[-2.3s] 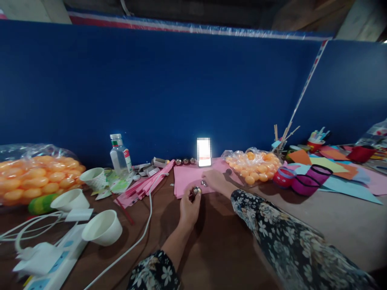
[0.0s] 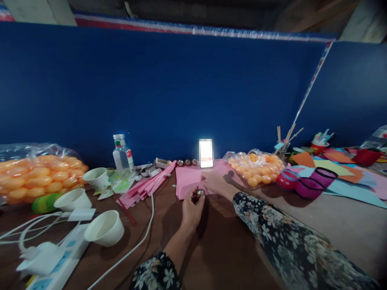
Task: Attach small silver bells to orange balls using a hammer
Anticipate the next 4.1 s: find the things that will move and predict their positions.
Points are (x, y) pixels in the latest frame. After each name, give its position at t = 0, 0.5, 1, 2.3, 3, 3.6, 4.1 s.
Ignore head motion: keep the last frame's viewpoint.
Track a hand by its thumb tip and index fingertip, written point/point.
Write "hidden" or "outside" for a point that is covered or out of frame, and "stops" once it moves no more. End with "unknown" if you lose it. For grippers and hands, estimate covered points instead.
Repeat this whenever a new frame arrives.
orange ball covered with silver studs: (198, 193) (197, 193) (201, 193) (206, 193) stops
right hand: (205, 181)/(202, 181) (203, 181)/(200, 182) (211, 193)/(208, 192) (211, 195)/(211, 197) stops

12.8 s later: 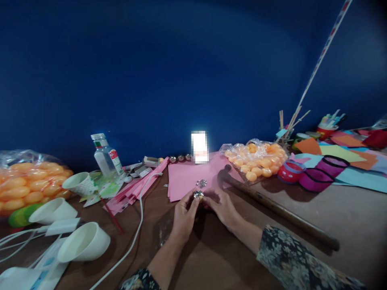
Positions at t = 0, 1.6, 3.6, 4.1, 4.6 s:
claw hammer with wooden handle: (270, 205) (270, 205) (247, 224) (241, 228) (242, 230)
right hand: (203, 197)/(202, 194) (204, 198)/(203, 193) (239, 225)/(236, 229) (235, 227)/(233, 230) (236, 226)/(234, 229)

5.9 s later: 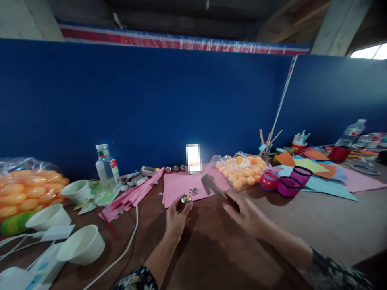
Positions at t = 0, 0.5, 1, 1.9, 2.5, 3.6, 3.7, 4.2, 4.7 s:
orange ball covered with silver studs: (185, 200) (185, 199) (183, 198) (182, 199) (183, 198) (191, 201) stops
claw hammer with wooden handle: (229, 203) (238, 199) (262, 214) stops
right hand: (227, 205)/(223, 203) (237, 199)/(230, 188) (219, 191)/(214, 188) (190, 186)/(191, 187) (192, 185)/(187, 186) (199, 199)/(198, 200) (199, 200)/(198, 201) (197, 203)/(197, 205) (198, 203)/(197, 206)

